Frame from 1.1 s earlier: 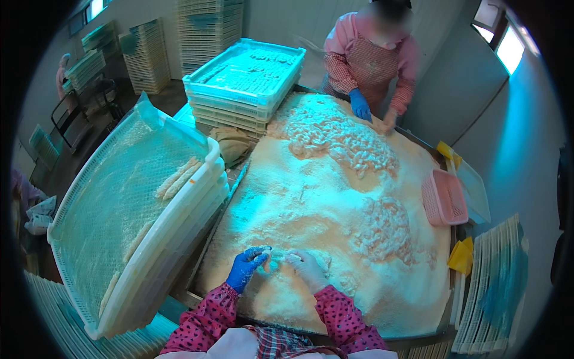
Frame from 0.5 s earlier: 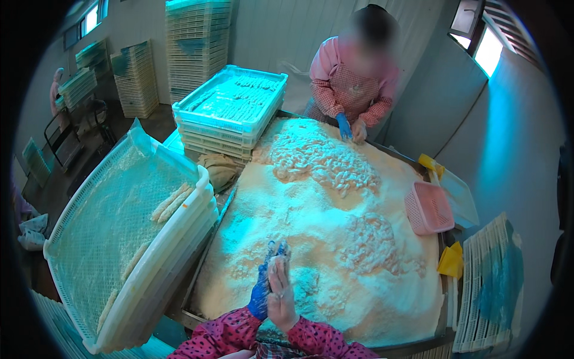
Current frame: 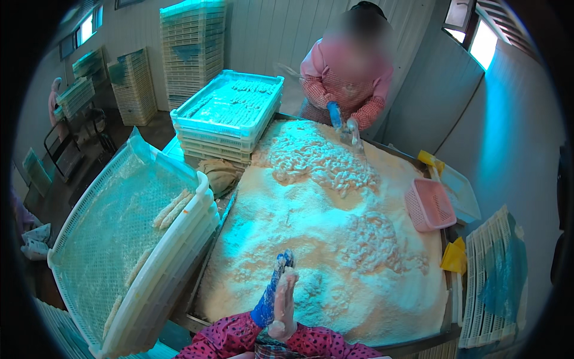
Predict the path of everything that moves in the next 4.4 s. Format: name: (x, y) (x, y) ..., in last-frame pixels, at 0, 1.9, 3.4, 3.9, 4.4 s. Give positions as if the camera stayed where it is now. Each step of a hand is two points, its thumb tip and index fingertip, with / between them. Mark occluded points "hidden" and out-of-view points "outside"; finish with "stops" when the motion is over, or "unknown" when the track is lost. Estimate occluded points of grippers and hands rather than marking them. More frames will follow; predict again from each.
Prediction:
flour-coated meat strip: (281, 287) (82, 302) hidden hidden hidden
flour-coated meat strip: hidden hidden (266, 257) (280, 277) (268, 283)
left hand: (280, 290)/(283, 267) (72, 291)/(77, 276) (268, 258)/(268, 255) (277, 282)/(280, 272) (263, 283)/(266, 271)
right hand: (272, 321)/(284, 279) (331, 274)/(337, 257) (310, 280)/(311, 272) (307, 281)/(309, 274) (304, 287)/(304, 278)

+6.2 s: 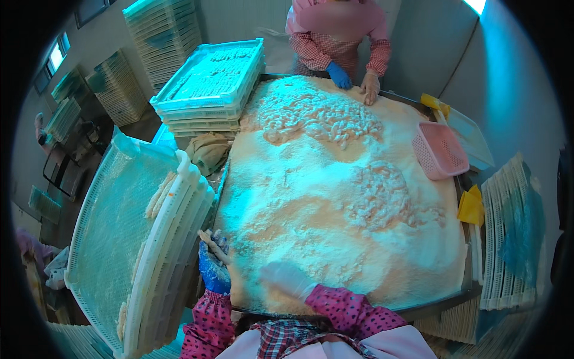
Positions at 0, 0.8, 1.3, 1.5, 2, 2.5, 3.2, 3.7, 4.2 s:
flour-coated meat strip: (213, 247) (263, 256) (260, 261) (265, 252) (294, 249) (291, 257) (249, 271) (224, 278) (119, 327)
left hand: (205, 241)/(210, 228) (258, 242)/(264, 236) (249, 243)/(267, 236) (254, 237)/(272, 226) unknown
right hand: (273, 275)/(271, 266) (327, 249)/(323, 240) (318, 250)/(314, 241) (308, 243)/(306, 233) (290, 292)/(297, 240) (285, 301)/(300, 245) (302, 281)/(313, 243) (308, 276)/(308, 235) (315, 300)/(314, 272)

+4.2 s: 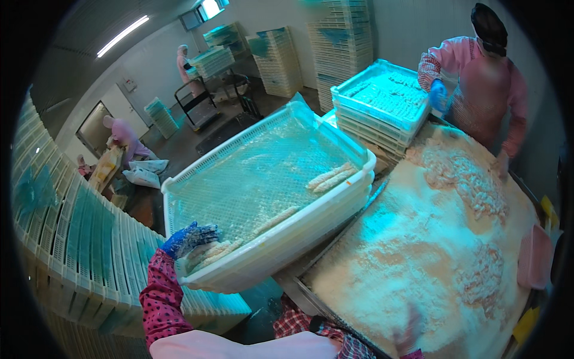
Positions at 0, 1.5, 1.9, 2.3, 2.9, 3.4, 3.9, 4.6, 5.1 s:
heap of floured meat pieces: (479, 274) (479, 274) (479, 274) (479, 274) (479, 274) (479, 274) (479, 274) (478, 271) (459, 233)
left hand: (199, 222)/(214, 226) (416, 209)/(418, 202) (402, 247)/(413, 246) (386, 270)/(396, 262) (373, 251)/(377, 244) (404, 271)/(411, 266) (433, 264)/(442, 272) (444, 285)/(458, 287) (433, 198)/(441, 211)
right hand: (391, 332)/(406, 310) (391, 295)/(399, 285) (413, 289)/(419, 284) (418, 286)/(422, 283) (410, 289)/(414, 283) (458, 307)/(466, 301) (494, 320)/(494, 313) (499, 277)/(491, 271) (462, 246)/(455, 238)

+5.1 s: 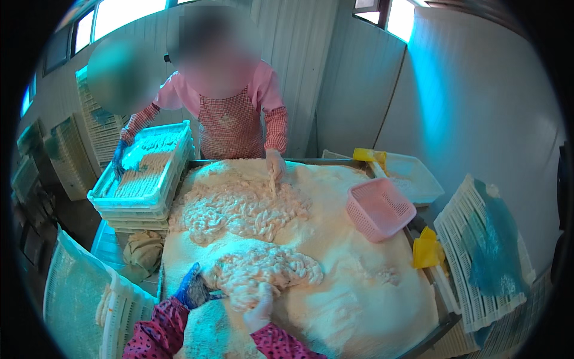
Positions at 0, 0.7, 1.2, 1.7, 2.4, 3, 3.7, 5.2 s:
flour-coated meat strip: hidden hidden hidden (292, 327) (245, 353) (163, 318) (209, 349) outside
small clump of floured meat pieces: (384, 276) (384, 276) (379, 270) (339, 298) (339, 298) (339, 298) (339, 298) hidden
left hand: (203, 264)/(225, 266) (267, 300)/(268, 289) (358, 267)/(352, 255) (294, 333)/(290, 317) outside/(241, 349) (173, 324)/(173, 311) (209, 344)/(209, 336) (226, 358)/(242, 348)
right hand: (268, 282)/(254, 281) (385, 290)/(378, 286) (388, 262)/(384, 262) (360, 292)/(360, 285) outside/(299, 350) (255, 353)/(261, 335) (287, 339)/(286, 327) outside/(216, 343)

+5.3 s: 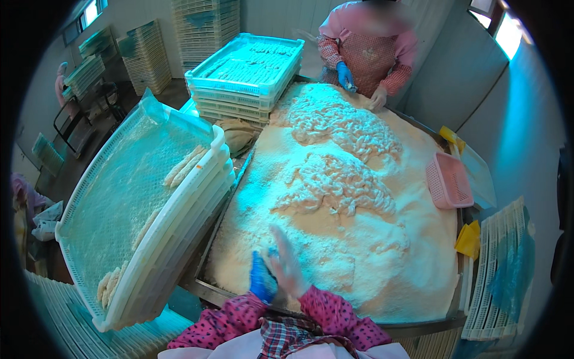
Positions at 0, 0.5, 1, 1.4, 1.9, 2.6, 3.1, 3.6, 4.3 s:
flour-coated meat strip: (281, 265) (234, 236) (282, 252) (266, 257) (273, 258) (314, 266) (310, 253) (303, 257) (295, 263)
left hand: (253, 255)/(273, 247) (228, 234)/(236, 225) (283, 259)/(279, 243) (262, 239)/(270, 234) (265, 239)/(281, 228) (309, 279)/(313, 240) (309, 253)/(310, 228) (309, 258)/(314, 241) (295, 259)/(296, 237)
right hand: (272, 258)/(273, 231) (316, 240)/(315, 232) (327, 250)/(325, 244) (297, 239)/(296, 233) (305, 247)/(303, 238) (293, 293)/(319, 249) (288, 282)/(326, 239) (345, 277)/(354, 242) (299, 284)/(304, 247)

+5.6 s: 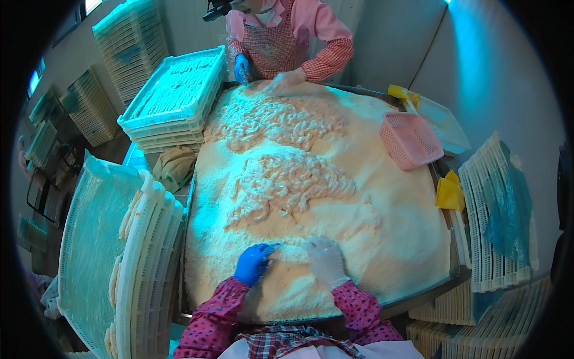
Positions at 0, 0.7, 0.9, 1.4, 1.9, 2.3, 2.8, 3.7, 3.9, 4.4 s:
flour-coated meat strip: (289, 250) (289, 249) (280, 277) (257, 242) (277, 271) (259, 276) (111, 285) (114, 280) (114, 269) (114, 269)
left hand: (271, 269)/(275, 245) (282, 257)/(280, 244) (271, 270)/(274, 250) (258, 263)/(251, 248) (274, 268)/(275, 257) (242, 257)/(258, 250) (95, 257)/(103, 253) (117, 256)/(111, 239) (110, 293)/(105, 278) (184, 268)/(180, 250)
right hand: (305, 261)/(306, 244) (305, 255)/(308, 240) (280, 264)/(285, 241) (284, 244)/(288, 235) (286, 260)/(294, 238) (282, 258)/(287, 237) (287, 264)/(287, 248) (287, 282)/(283, 271) (288, 281)/(285, 273) (328, 244)/(325, 234)

